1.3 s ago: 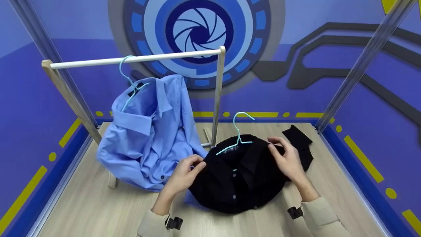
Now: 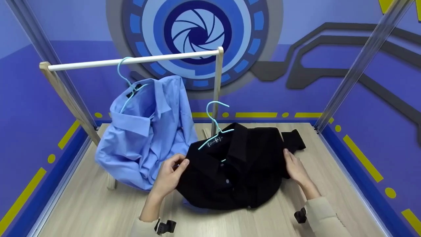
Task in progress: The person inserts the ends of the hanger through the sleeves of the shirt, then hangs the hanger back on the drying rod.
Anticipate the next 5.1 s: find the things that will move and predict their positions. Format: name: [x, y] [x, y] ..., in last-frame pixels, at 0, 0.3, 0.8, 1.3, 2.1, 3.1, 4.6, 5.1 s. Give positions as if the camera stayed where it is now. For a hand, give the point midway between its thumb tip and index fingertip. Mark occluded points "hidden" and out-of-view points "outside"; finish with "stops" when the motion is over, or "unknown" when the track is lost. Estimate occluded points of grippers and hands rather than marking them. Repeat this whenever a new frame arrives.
black shirt on a light blue hanger: [234, 168] [230, 167] [225, 165] [219, 165] [212, 164] [204, 164] [198, 161] [195, 161]
left hand: [192, 164] [190, 163] [186, 162] [179, 162] [169, 163] [154, 164] [148, 164] [145, 164]
right hand: [288, 151] [283, 153] [271, 156] [269, 160] [264, 166] [262, 169] [256, 177] [251, 178]

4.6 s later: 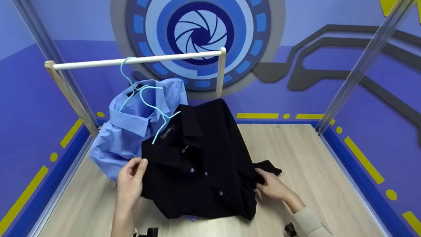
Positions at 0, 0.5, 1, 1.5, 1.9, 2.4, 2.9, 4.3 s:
black shirt on a light blue hanger: [199, 161] [196, 161] [194, 161] [193, 157] [193, 153] [192, 149] [190, 144] [192, 138]
left hand: [150, 163] [146, 163] [143, 166] [145, 163] [145, 159] [145, 151] [142, 143] [147, 130]
right hand: [256, 178] [252, 179] [249, 179] [247, 178] stops

